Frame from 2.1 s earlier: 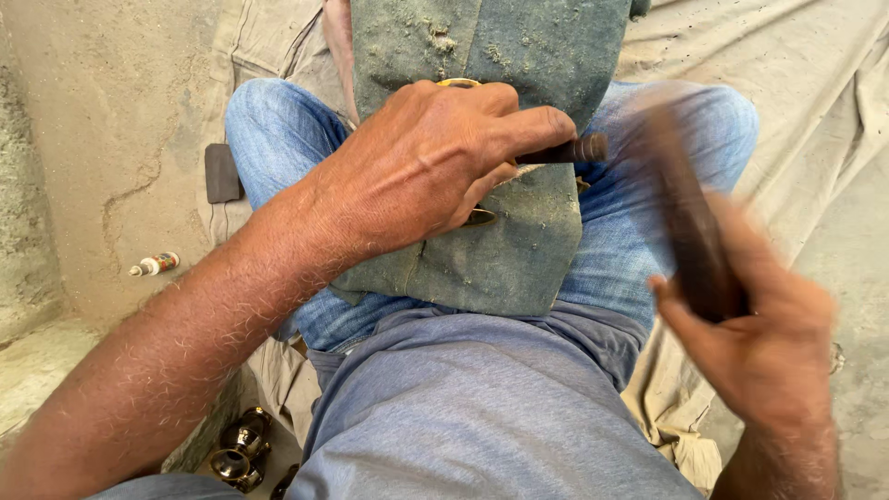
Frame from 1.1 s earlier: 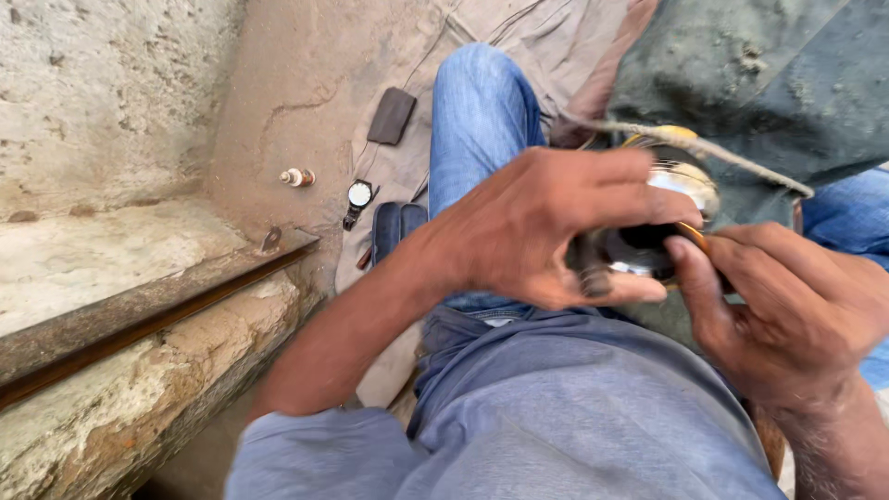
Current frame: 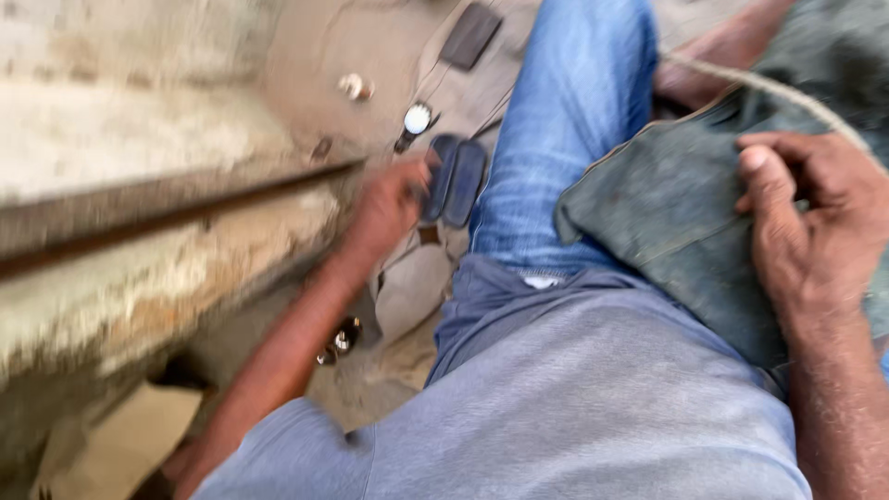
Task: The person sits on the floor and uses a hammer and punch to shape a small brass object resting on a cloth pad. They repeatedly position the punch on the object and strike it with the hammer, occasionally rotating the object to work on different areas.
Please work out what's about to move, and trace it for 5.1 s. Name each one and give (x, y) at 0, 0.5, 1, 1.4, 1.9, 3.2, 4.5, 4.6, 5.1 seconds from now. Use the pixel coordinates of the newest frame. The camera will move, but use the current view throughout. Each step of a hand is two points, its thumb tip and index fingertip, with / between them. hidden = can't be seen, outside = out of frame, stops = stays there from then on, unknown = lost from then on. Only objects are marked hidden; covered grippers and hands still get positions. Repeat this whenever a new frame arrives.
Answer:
dark wooden mallet stick: hidden hidden outside outside outside outside (887, 431) outside outside
dark-handled metal punch: hidden hidden hidden hidden (754, 352) (808, 297) outside outside outside
black and gold brass vase: (334, 286) (332, 289) (420, 281) outside outside outside outside stops
thin white rope: (778, 89) (778, 89) (778, 89) (778, 89) (764, 279) (866, 270) outside stops
left hand: (411, 191)/(423, 175) (346, 316)/(317, 303) (419, 296)/(408, 290) (849, 498)/outside (783, 328)/(809, 307) (827, 270)/outside outside outside outside
right hand: (749, 153)/(750, 146) (753, 153)/(759, 151) (666, 229)/(693, 177) (764, 421)/outside outside outside (828, 416)/(885, 395) (854, 424)/outside outside

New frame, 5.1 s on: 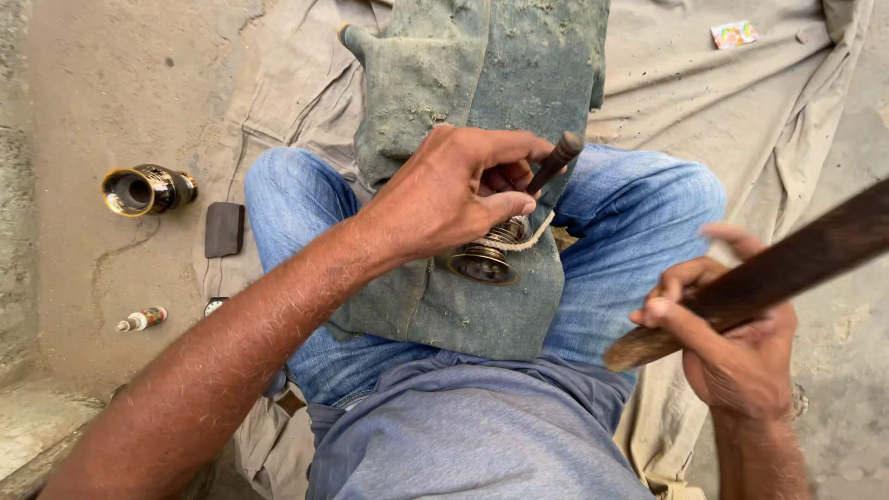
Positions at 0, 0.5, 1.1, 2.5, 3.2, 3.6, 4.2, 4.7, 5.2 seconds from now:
dark wooden mallet stick: (771, 275) (761, 210) (701, 193) (734, 159) (817, 131) (709, 91) (609, 138) (558, 197) (723, 243)
dark-handled metal punch: (550, 167) (572, 185) (551, 176) (513, 167) (513, 162) (492, 157) (457, 182) (463, 201) (567, 205)
black and gold brass vase: (493, 233) (493, 233) (493, 233) (493, 233) (493, 233) (493, 233) (493, 233) (484, 216) (478, 253)
left hand: (529, 205)/(553, 158) (541, 205)/(595, 153) (527, 208)/(554, 152) (500, 207)/(509, 142) (487, 200)/(510, 135) (481, 203)/(486, 136) (463, 216)/(460, 167) (453, 229)/(460, 183) (537, 223)/(564, 187)
right hand: (663, 303)/(713, 245) (655, 276)/(687, 252) (701, 280)/(719, 262) (775, 259)/(784, 231) (785, 238)/(819, 251) (707, 201)/(703, 130) (687, 222)/(675, 134) (549, 264)/(543, 218) (625, 320)/(664, 274)

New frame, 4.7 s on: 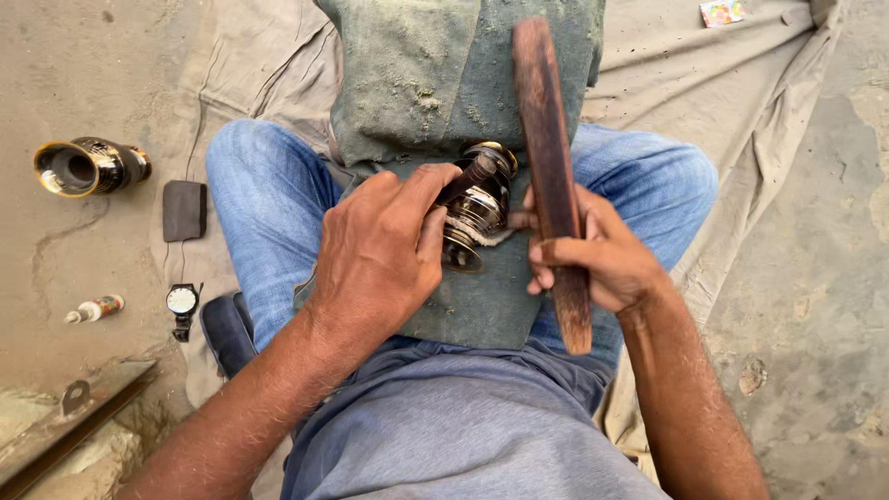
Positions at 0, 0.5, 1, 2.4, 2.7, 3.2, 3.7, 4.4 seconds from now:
dark wooden mallet stick: (553, 183) (712, 235) (650, 305) (696, 285) (643, 263) (655, 246) (743, 246) (735, 179)
dark-handled metal punch: (451, 187) (562, 193) (589, 225) (577, 215) (573, 208) (547, 198) (561, 197) (527, 166)
black and gold brass vase: (474, 203) (463, 228) stops
left hand: (440, 218)/(448, 168) (530, 212)/(560, 173) (575, 212)/(600, 209) (553, 200)/(594, 202) (544, 194)/(570, 193) (512, 215)/(551, 170) (516, 192)/(577, 171) (493, 202)/(524, 148)
right hand: (539, 252)/(533, 204) (613, 309)/(654, 262) (589, 341)/(609, 325) (601, 325)/(624, 309) (602, 317)/(622, 304) (640, 312)/(667, 304) (632, 306)/(655, 293) (681, 271)/(708, 259)

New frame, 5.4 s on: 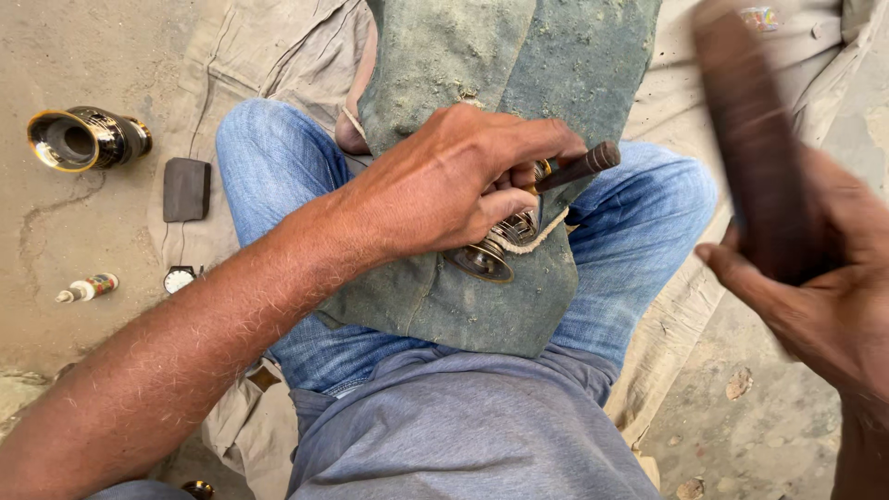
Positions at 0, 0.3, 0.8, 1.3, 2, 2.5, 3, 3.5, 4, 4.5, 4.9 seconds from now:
dark wooden mallet stick: (757, 146) (741, 195) (843, 307) (754, 129) (650, 167) (591, 223) (602, 207) (683, 241) (708, 222) (661, 235) (724, 302)
dark-handled metal punch: (574, 168) (556, 167) (557, 152) (540, 147) (489, 173) (474, 244) (517, 248) (587, 175) (588, 187) (576, 198) (553, 143)
black and gold brass vase: (506, 228) (506, 228) (506, 228) (506, 228) (506, 228) (482, 207) (486, 231) stops
left hand: (532, 203)/(576, 149) (522, 213)/(560, 140) (517, 189)/(564, 127) (510, 193)/(541, 125) (472, 214)/(486, 148) (442, 258)/(453, 224) (496, 261)/(527, 235) (555, 205)/(582, 165) (547, 197)/(578, 174) (540, 226)/(573, 184) (537, 203)/(567, 146)
right hand: (718, 272)/(732, 181) (731, 257)/(764, 222) (794, 244)/(808, 266) (726, 228)/(760, 148) (739, 255)/(777, 139) (548, 269)/(547, 217) (568, 256)/(580, 201) (624, 302)/(659, 260) (637, 294)/(662, 256) (653, 289)/(665, 256) (668, 291)/(715, 255)

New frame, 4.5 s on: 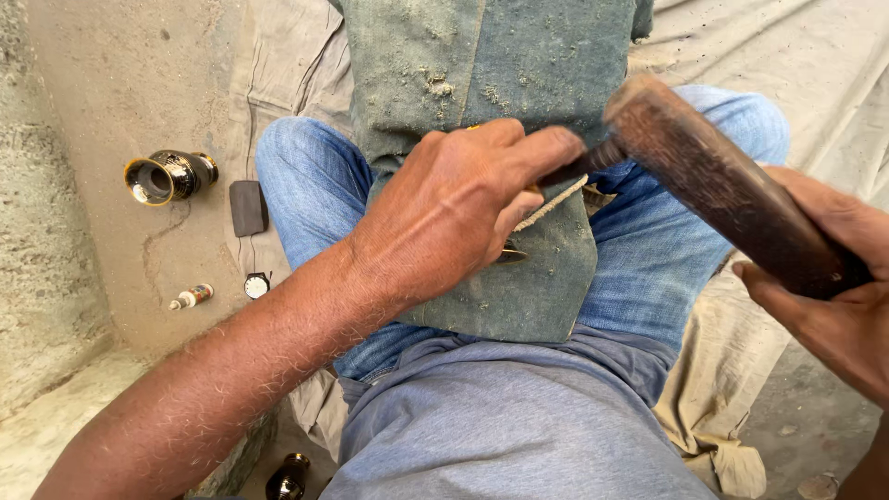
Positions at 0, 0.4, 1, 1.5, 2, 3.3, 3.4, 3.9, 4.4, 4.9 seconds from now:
dark wooden mallet stick: (736, 192) (828, 274) (823, 130) (850, 133) (839, 254) (869, 66) outside (771, 40) (708, 115) (653, 87)
dark-handled metal punch: (581, 165) (531, 104) (563, 128) (541, 150) (504, 130) (465, 134) (475, 134) (459, 144) (436, 161) (441, 148)
left hand: (542, 205)/(573, 149) (526, 180)/(547, 104) (531, 173)/(574, 101) (510, 194)/(537, 127) (492, 181)/(508, 104) (469, 187)/(465, 112) (467, 186)/(468, 103) (458, 196)/(449, 119) (450, 204)/(426, 133) (445, 192)/(433, 118)
right hand: (730, 261)/(745, 219) (743, 265)/(810, 211) (713, 250)/(783, 161) (741, 245)/(762, 209) (744, 240)/(757, 253) (797, 217)/(849, 243) (810, 214)/(870, 264) (691, 161)/(729, 156) (753, 184)/(771, 145) (734, 189)/(730, 109)

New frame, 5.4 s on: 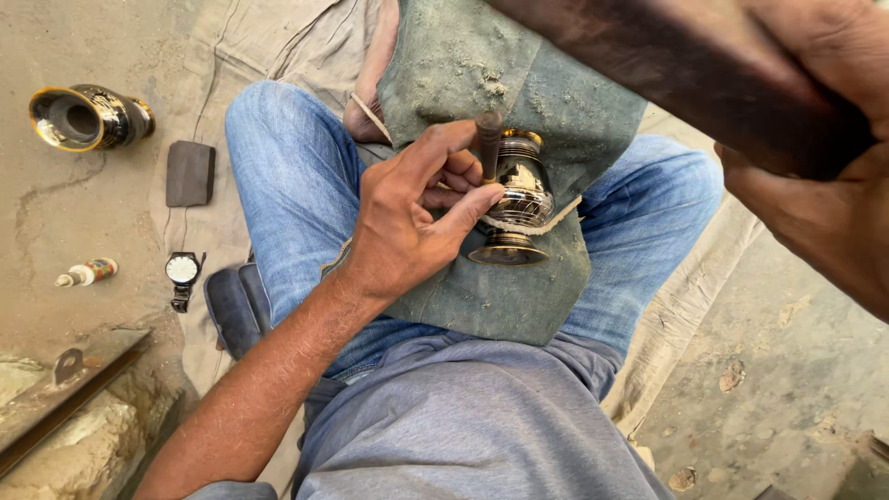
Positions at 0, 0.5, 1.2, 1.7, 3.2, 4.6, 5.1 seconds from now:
dark wooden mallet stick: (694, 69) (688, 187) (610, 230) (600, 265) (793, 279) (734, 186) (741, 115)
dark-handled metal punch: (489, 149) (466, 175) (480, 199) (605, 156) (618, 162) (597, 159) (562, 141)
black and gold brass vase: (515, 194) (515, 194) (527, 199) (526, 217) stops
left hand: (495, 196)/(484, 128) (484, 217)/(475, 164) (465, 235)/(472, 192) (578, 196)/(608, 143) (576, 193)/(623, 138) (555, 188)/(605, 127) (540, 189)/(561, 118)
right hand: (747, 162)/(721, 60) (671, 273)/(713, 196) (535, 257)/(546, 246) (583, 322)/(618, 248) (720, 273)/(754, 251) (745, 235)/(782, 241) (720, 176)/(758, 137)

